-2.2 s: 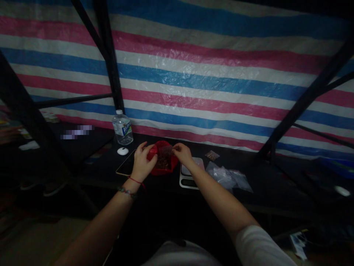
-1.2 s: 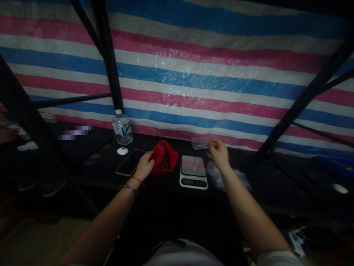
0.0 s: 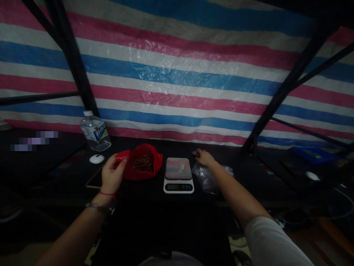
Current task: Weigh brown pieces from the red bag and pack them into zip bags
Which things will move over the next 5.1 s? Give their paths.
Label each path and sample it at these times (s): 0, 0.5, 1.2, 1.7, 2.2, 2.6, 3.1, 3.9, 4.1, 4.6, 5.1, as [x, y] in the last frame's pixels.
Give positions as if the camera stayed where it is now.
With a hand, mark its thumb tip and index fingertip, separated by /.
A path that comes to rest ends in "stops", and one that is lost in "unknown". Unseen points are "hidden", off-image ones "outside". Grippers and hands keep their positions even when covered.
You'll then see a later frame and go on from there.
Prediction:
small clear zip bag: [196, 153] [177, 151] [161, 181] [165, 189] [165, 186] [163, 184] [153, 165] [136, 159] [134, 157] [135, 154] [138, 151]
left hand: [126, 159]/[126, 158] [147, 173]/[147, 168] [162, 179]/[162, 185] [167, 190]/[164, 197] [158, 189]/[157, 196] [155, 183]/[157, 190] [135, 165]/[132, 154] [122, 162]/[120, 146] [122, 162]/[121, 147] [122, 162]/[120, 147] [120, 160]/[114, 149]
right hand: [196, 158]/[198, 153] [187, 152]/[186, 149] [165, 187]/[165, 184] [168, 192]/[165, 198] [172, 187]/[174, 194] [166, 190]/[165, 174] [162, 160]/[162, 157] [138, 153]/[134, 152] [139, 153]/[134, 153] [140, 149]/[136, 149] [148, 146]/[147, 145]

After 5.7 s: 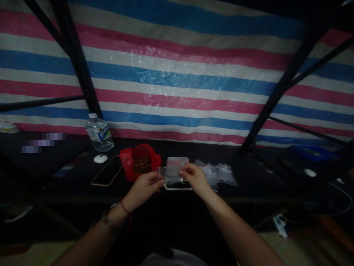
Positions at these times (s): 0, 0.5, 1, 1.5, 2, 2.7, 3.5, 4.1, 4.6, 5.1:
small clear zip bag: [171, 175] [211, 192] hidden hidden hidden hidden hidden hidden hidden hidden
left hand: [166, 182]/[165, 183] [207, 184]/[206, 188] [209, 176]/[204, 164] [205, 164]/[208, 161] [206, 163]/[203, 164] [203, 163]/[204, 163] [207, 169]/[206, 168] [221, 165]/[216, 153] [216, 173]/[219, 158] [213, 170]/[216, 163]
right hand: [179, 173]/[181, 172] [216, 196]/[210, 190] [226, 173]/[232, 168] [227, 175]/[229, 166] [232, 168]/[231, 166] [216, 171]/[215, 168] [228, 169]/[223, 164] [222, 173]/[220, 167] [217, 175]/[222, 156] [223, 179]/[225, 158]

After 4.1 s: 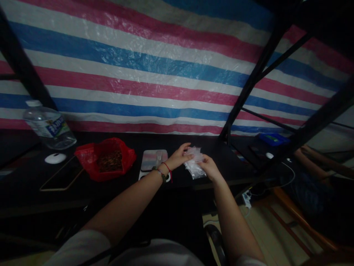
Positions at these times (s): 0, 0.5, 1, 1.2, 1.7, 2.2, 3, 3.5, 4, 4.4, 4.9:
bunch of empty clear zip bags: [195, 162] [193, 163] [194, 162] [198, 162] [196, 167] [196, 166] [197, 168] [195, 171] [196, 167] [195, 169] [195, 171]
left hand: [194, 156]/[192, 144] [190, 164]/[194, 149] [188, 161]/[192, 154] [193, 163]/[193, 154] [194, 168]/[182, 153] [193, 173]/[189, 155] [190, 169]/[190, 163] [190, 174]/[190, 167] [194, 169]/[190, 163] [191, 171]/[188, 161] [196, 180]/[193, 164]
right hand: [196, 163]/[195, 158] [192, 166]/[198, 147] [197, 169]/[200, 149] [203, 166]/[203, 162] [200, 174]/[203, 160] [196, 176]/[197, 163] [199, 172]/[197, 168] [200, 176]/[197, 168] [201, 173]/[199, 170] [198, 177]/[199, 166] [196, 177]/[195, 173]

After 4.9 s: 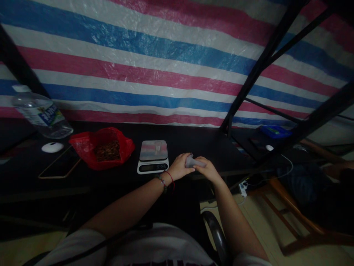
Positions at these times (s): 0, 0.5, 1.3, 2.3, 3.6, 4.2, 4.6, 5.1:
left hand: [194, 170]/[192, 155] [188, 164]/[188, 160] [191, 164]/[189, 162] [189, 163]/[190, 163] [184, 160]/[183, 162] [184, 159]/[180, 163] [185, 160]/[181, 163] [185, 162]/[187, 161]
right hand: [194, 167]/[193, 163] [197, 165]/[193, 164] [197, 164]/[197, 165] [199, 165]/[194, 163] [195, 161]/[187, 156] [191, 165]/[184, 155] [192, 164]/[185, 156] [195, 161]/[193, 161]

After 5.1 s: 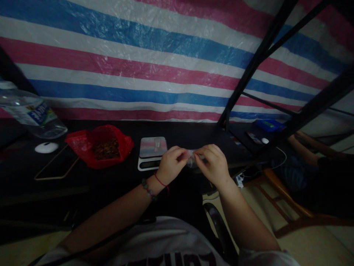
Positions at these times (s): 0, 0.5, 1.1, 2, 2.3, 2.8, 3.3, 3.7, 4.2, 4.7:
left hand: [186, 157]/[188, 156] [186, 154]/[187, 153] [186, 155]/[186, 153] [185, 162]/[184, 161] [184, 163]/[184, 161] [189, 162]/[189, 163] [189, 160]/[188, 149] [188, 153]/[191, 147] [189, 158]/[188, 148] [182, 153]/[182, 151]
right hand: [196, 156]/[194, 156] [198, 154]/[192, 149] [193, 157]/[189, 152] [195, 159]/[193, 160] [198, 156]/[197, 158] [199, 153]/[199, 154] [198, 157]/[194, 155] [200, 156]/[198, 144] [196, 160]/[198, 149] [190, 154]/[190, 151]

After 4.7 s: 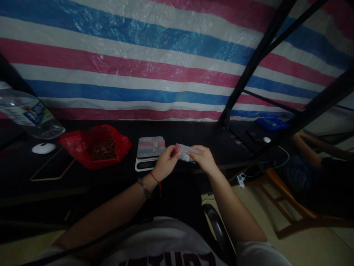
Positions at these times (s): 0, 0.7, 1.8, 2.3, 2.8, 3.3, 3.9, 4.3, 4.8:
bunch of empty clear zip bags: [187, 153] [140, 167] [143, 176] [142, 183] [139, 179] [141, 175] [138, 180] [140, 185] [140, 178]
left hand: [180, 153]/[180, 151] [135, 161]/[143, 154] [139, 167]/[143, 163] [138, 171]/[141, 175] [136, 170]/[135, 178] [134, 165]/[134, 174] [137, 169]/[128, 179] [137, 174]/[131, 181] [135, 165]/[136, 170]
right hand: [187, 154]/[188, 151] [135, 161]/[134, 149] [138, 162]/[148, 169] [133, 168]/[147, 173] [135, 163]/[146, 171] [138, 160]/[148, 167] [136, 163]/[147, 170] [134, 169]/[146, 174] [137, 160]/[144, 168]

